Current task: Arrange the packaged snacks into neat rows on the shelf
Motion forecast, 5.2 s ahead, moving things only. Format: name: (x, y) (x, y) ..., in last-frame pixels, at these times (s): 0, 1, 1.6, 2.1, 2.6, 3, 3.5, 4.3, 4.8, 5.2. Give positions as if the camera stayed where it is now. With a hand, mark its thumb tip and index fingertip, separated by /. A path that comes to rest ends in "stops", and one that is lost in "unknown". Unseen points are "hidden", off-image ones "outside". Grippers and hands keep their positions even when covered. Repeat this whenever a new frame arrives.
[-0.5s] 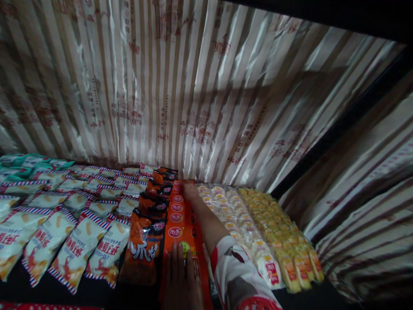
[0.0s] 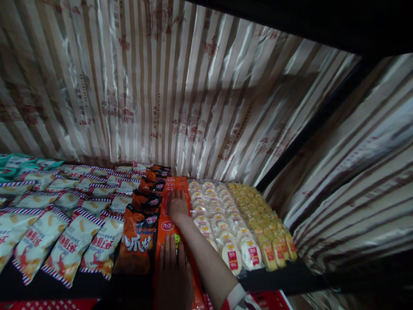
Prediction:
flat orange spicy-stick packet: (176, 262) (175, 263) (179, 267) (178, 265) (179, 266) (178, 266) (178, 264) (177, 265) (176, 267) (173, 275)
left hand: (185, 265)/(186, 243) (181, 266)/(182, 244) (176, 255)/(177, 240) (173, 250)/(170, 234) (176, 250)/(171, 235) (176, 250)/(171, 235) (175, 250)/(170, 235) (172, 265)/(171, 245) (172, 266)/(172, 244) (176, 284)/(176, 255)
right hand: (171, 200)/(172, 192) (165, 210)/(172, 197) (166, 211)/(170, 200) (163, 209)/(164, 197) (162, 211)/(161, 204) (161, 211)/(161, 202) (162, 211)/(163, 200) (181, 290)/(181, 266) (181, 283)/(182, 257) (171, 251)/(170, 235)

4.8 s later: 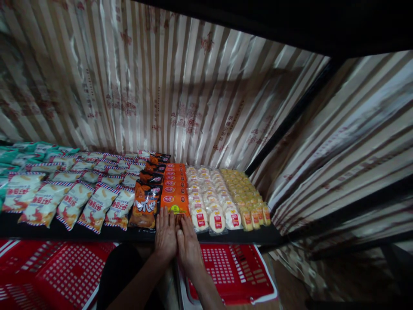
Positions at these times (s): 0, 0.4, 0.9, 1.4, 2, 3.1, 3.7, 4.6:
white shrimp chip bag with striped edges: (121, 208) (121, 208) (121, 208) (121, 208) (121, 208) (123, 200) (118, 205) (118, 205)
left hand: (172, 224)/(172, 211) (175, 235)/(175, 217) (174, 239)/(176, 222) (173, 235)/(173, 223) (174, 247)/(176, 229) (98, 217)/(105, 200) (99, 212)/(101, 194) (100, 205)/(100, 188)
right hand: (178, 231)/(180, 218) (171, 212)/(171, 203) (163, 210)/(163, 201) (176, 234)/(176, 225) (178, 228)/(177, 221) (99, 218)/(109, 201) (107, 178)/(116, 170) (118, 164)/(122, 161)

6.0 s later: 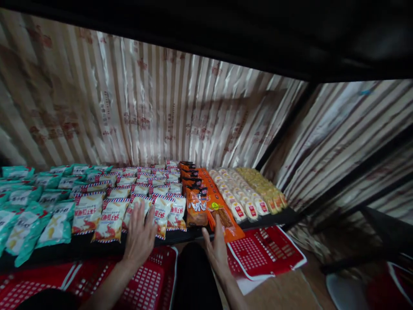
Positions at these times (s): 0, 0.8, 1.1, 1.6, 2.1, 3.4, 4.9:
left hand: (152, 222)/(154, 205) (184, 239)/(187, 223) (184, 239)/(186, 223) (187, 236)/(186, 221) (186, 232)/(186, 216) (179, 222)/(180, 207) (213, 235)/(218, 220)
right hand: (205, 228)/(217, 214) (198, 218)/(202, 207) (197, 217)/(201, 207) (198, 213)/(202, 202) (197, 214)/(203, 203) (196, 217)/(203, 206) (248, 220)/(251, 208)

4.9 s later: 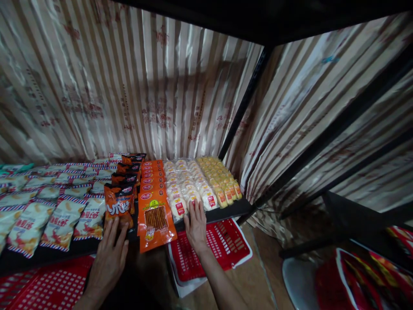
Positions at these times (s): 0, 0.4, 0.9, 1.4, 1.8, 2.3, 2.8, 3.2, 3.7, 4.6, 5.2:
left hand: (126, 240)/(126, 223) (137, 242)/(144, 225) (155, 227)/(157, 212) (161, 209)/(159, 197) (162, 209)/(161, 197) (164, 205)/(161, 193) (164, 205)/(162, 193) (165, 206)/(162, 194) (166, 207)/(165, 194) (162, 203)/(163, 192) (111, 238)/(112, 223)
right hand: (186, 216)/(191, 202) (200, 207)/(207, 196) (198, 205)/(203, 195) (197, 202)/(204, 193) (197, 202)/(204, 193) (197, 202)/(204, 192) (195, 202)/(200, 188) (152, 191)/(147, 186) (141, 188)/(142, 182) (147, 187)/(146, 179) (124, 211)/(128, 205)

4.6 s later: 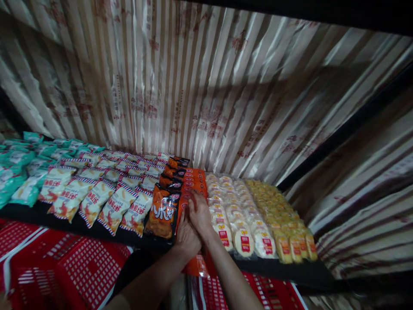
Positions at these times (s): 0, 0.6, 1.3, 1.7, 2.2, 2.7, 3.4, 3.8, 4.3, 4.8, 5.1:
left hand: (204, 225)/(205, 211) (151, 244)/(154, 228) (150, 243)/(152, 221) (154, 242)/(156, 220) (151, 243)/(156, 221) (150, 242)/(157, 219) (153, 236)/(159, 216) (154, 236)/(158, 218) (154, 236)/(159, 218) (155, 235)/(160, 215) (154, 236)/(159, 215)
right hand: (191, 200)/(190, 190) (167, 220)/(171, 213) (166, 218)/(168, 220) (166, 220)/(168, 219) (164, 224)/(172, 213) (178, 204)/(178, 194) (175, 200)/(175, 193) (185, 190)/(183, 187) unknown

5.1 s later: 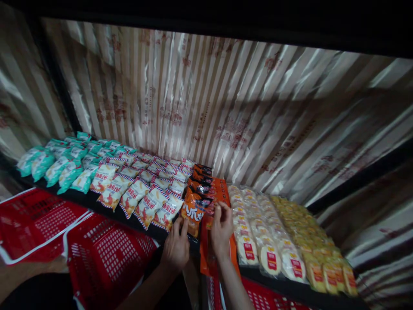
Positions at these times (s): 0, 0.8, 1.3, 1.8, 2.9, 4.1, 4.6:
white shrimp chip bag with striped edges: (168, 211) (168, 208) (168, 204) (167, 202) (165, 200) (159, 202) (159, 202)
left hand: (183, 237)/(188, 218) (144, 235)/(152, 217) (140, 231)/(151, 215) (140, 225)/(151, 213) (125, 220)/(137, 210) (99, 206)/(110, 200) (100, 202)/(112, 198)
right hand: (218, 207)/(217, 203) (169, 218)/(177, 206) (171, 212)/(178, 200) (170, 212)/(175, 202) (154, 209)/(155, 198) (129, 209)/(126, 199) (115, 202)/(112, 191)

